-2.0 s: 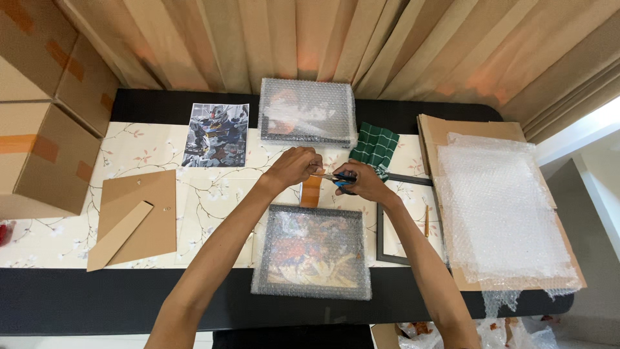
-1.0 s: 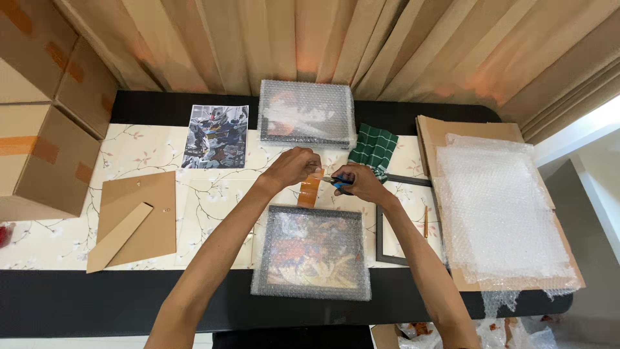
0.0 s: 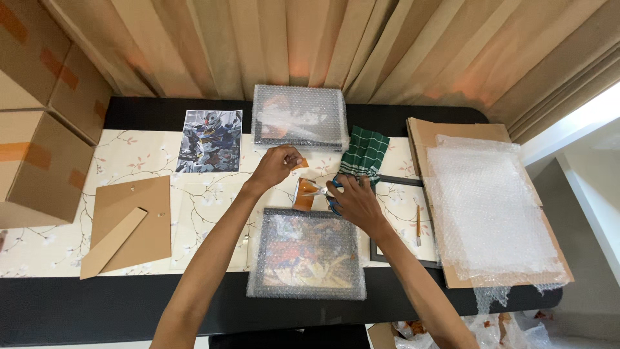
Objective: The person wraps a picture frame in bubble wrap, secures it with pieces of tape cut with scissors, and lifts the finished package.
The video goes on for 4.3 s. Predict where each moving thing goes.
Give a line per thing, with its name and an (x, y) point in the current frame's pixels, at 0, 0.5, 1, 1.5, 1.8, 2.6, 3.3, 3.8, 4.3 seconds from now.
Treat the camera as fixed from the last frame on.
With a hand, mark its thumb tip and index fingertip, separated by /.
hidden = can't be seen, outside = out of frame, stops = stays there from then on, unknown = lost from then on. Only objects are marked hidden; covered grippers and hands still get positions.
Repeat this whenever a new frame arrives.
blue-handled scissors: (325, 192) (326, 193) (392, 207) (397, 218) stops
piece of brown tape: (300, 163) (297, 160) (287, 164) (287, 169) (284, 172) (282, 196) (264, 214) (267, 214) (270, 215)
left hand: (301, 163)/(301, 164) (296, 164)/(298, 160) (282, 167)/(282, 161) (279, 169)/(282, 164) (277, 172)/(280, 166) (270, 194)/(277, 182) (261, 221)/(258, 211) (259, 218)/(258, 215) (257, 219)/(259, 218)
right hand: (333, 203)/(329, 184) (334, 193)/(333, 188) (386, 218)/(395, 210) (395, 230)/(406, 221) (394, 227)/(399, 222) (287, 194)/(287, 194) (267, 213)/(268, 208) (270, 216)/(272, 212) (271, 216)/(273, 212)

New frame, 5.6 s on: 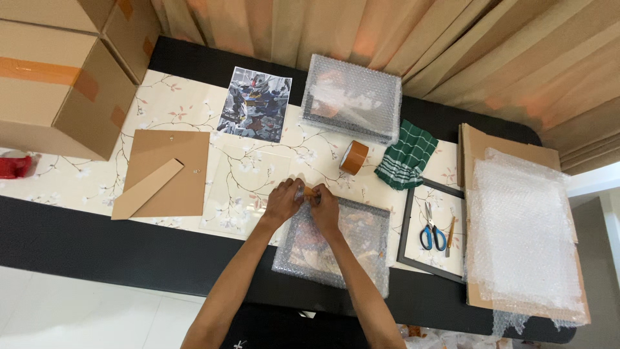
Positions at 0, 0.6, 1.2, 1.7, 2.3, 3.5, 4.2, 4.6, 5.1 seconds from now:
brown tape roll: (354, 158) (354, 158) (354, 158) (354, 158) (380, 155) (465, 293) (431, 259) (423, 265) (416, 264)
left hand: (303, 199)/(302, 189) (305, 199)/(303, 187) (301, 197)/(307, 186) (305, 194)/(310, 186) (347, 170)/(350, 160) (376, 199)/(384, 172) (366, 189)/(376, 188) (359, 186)/(368, 184) (358, 185)/(357, 187)
right hand: (310, 198)/(312, 193) (311, 196)/(327, 176) (313, 202)/(314, 186) (316, 198)/(316, 187) (357, 163)/(358, 163) (366, 208)/(370, 199) (366, 211)/(368, 205) (360, 213)/(363, 213) (358, 214)/(360, 215)

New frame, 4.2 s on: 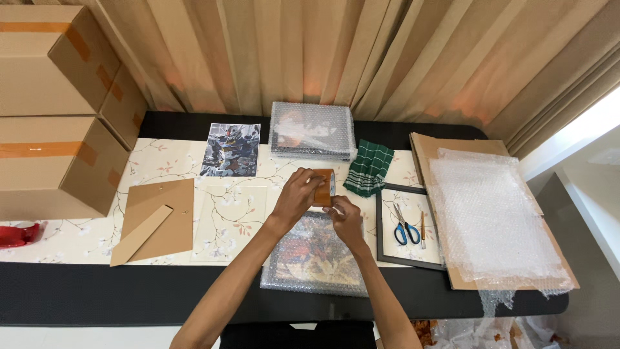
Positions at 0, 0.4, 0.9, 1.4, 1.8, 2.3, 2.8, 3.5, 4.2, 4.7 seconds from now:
blue-handled scissors: (404, 225) (404, 225) (404, 225) (404, 225) (404, 225) (404, 225) (404, 225) (404, 220) (369, 193) (352, 194)
brown tape roll: (323, 187) (315, 191) (314, 193) (312, 193) (308, 186) (316, 176) (321, 180) (321, 189) (322, 187) (320, 193)
left hand: (315, 184)/(323, 182) (310, 182)/(317, 180) (310, 183)/(310, 185) (303, 182)/(309, 179) (305, 178)/(309, 178) (316, 172)/(320, 169) (317, 172)/(324, 166) (315, 173)/(330, 167) (318, 177)/(330, 170) (320, 179)/(334, 173)
right hand: (325, 206)/(325, 201) (320, 208)/(322, 208) (317, 209)/(319, 209) (315, 208)/(320, 208) (315, 208)/(321, 214) (321, 190)/(327, 199) (323, 191)/(327, 198) (401, 231)/(414, 229) (369, 203)/(376, 192) (353, 203)/(358, 189)

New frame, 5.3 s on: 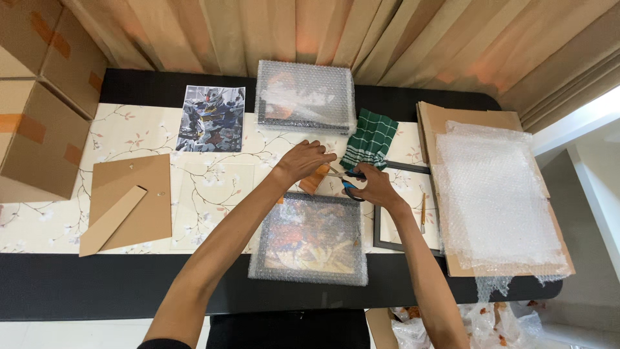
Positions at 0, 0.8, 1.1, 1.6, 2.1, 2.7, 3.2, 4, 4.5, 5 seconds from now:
blue-handled scissors: (346, 177) (341, 175) (340, 175) (337, 175) (331, 179) (379, 171) (409, 208) stops
piece of brown tape: hidden hidden hidden (331, 151) (297, 142) (302, 151) (305, 150) (311, 160) (329, 154) (358, 204)
left hand: (318, 161)/(328, 160) (322, 164)/(326, 161) (322, 164)/(325, 162) (326, 158)/(331, 151) (304, 171)/(297, 137) (309, 180)/(299, 147) (310, 178)/(300, 146) (305, 183)/(308, 159) (310, 173)/(300, 140) (316, 190)/(320, 178)
right hand: (347, 189)/(353, 172) (340, 182)/(346, 173) (341, 182)/(345, 173) (341, 184)/(344, 175) (333, 192)/(343, 173) (371, 192)/(388, 176) (412, 215)/(417, 217) (309, 159)/(309, 155) (330, 150)/(332, 152) (357, 202)/(359, 197)

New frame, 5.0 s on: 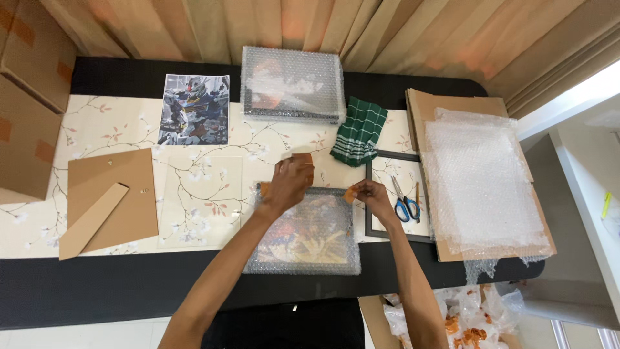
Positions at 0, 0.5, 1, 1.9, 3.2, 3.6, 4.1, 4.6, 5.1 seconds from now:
brown tape roll: (301, 167) (307, 155) (307, 155) (307, 155) (307, 155) (307, 155) (299, 136) (305, 154) (299, 162)
piece of brown tape: (350, 195) (351, 197) (353, 195) (346, 189) (338, 190) stops
left hand: (307, 182)/(312, 170) (332, 203)/(333, 200) (339, 196)/(342, 189) (335, 190)/(333, 185) (330, 188)/(332, 177) (329, 177)/(328, 175) (304, 144)/(296, 146) (303, 173)/(301, 160) (296, 179)/(293, 173)
right hand: (349, 193)/(351, 188) (351, 196)/(352, 191) (353, 196)/(352, 191) (347, 191)/(346, 183) (345, 186)/(342, 171) (342, 176)/(341, 177) (332, 156)/(330, 159) (305, 169)/(307, 168) (309, 172)/(318, 156)

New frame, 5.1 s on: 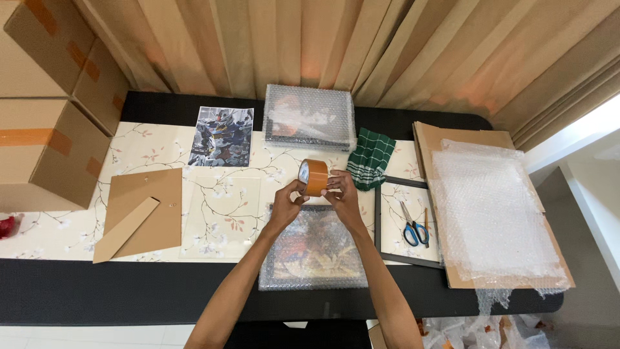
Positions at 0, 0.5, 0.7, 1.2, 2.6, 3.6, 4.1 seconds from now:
brown tape roll: (313, 177) (312, 181) (311, 184) (313, 171) (295, 167) (295, 167) hidden
bubble-wrapped picture frame: (313, 246) (313, 246) (313, 246) (313, 246) (313, 247) (309, 217) (308, 140)
piece of brown tape: (279, 210) (279, 210) (279, 210) (279, 210) (279, 210) (270, 175) (275, 103)
piece of brown tape: (346, 212) (346, 212) (346, 212) (346, 212) (346, 212) (349, 180) (345, 113)
left hand: (309, 197)/(307, 191) (307, 200)/(305, 196) (305, 202)/(304, 202) (312, 184)/(311, 179) (277, 241)/(278, 223) (261, 208)/(251, 205) (266, 130)/(261, 133)
right hand: (321, 189)/(330, 176) (325, 194)/(325, 187) (328, 192)/(331, 186) (327, 191)/(326, 182) (352, 245)/(360, 230) (355, 216)/(361, 209) (352, 143)/(356, 140)

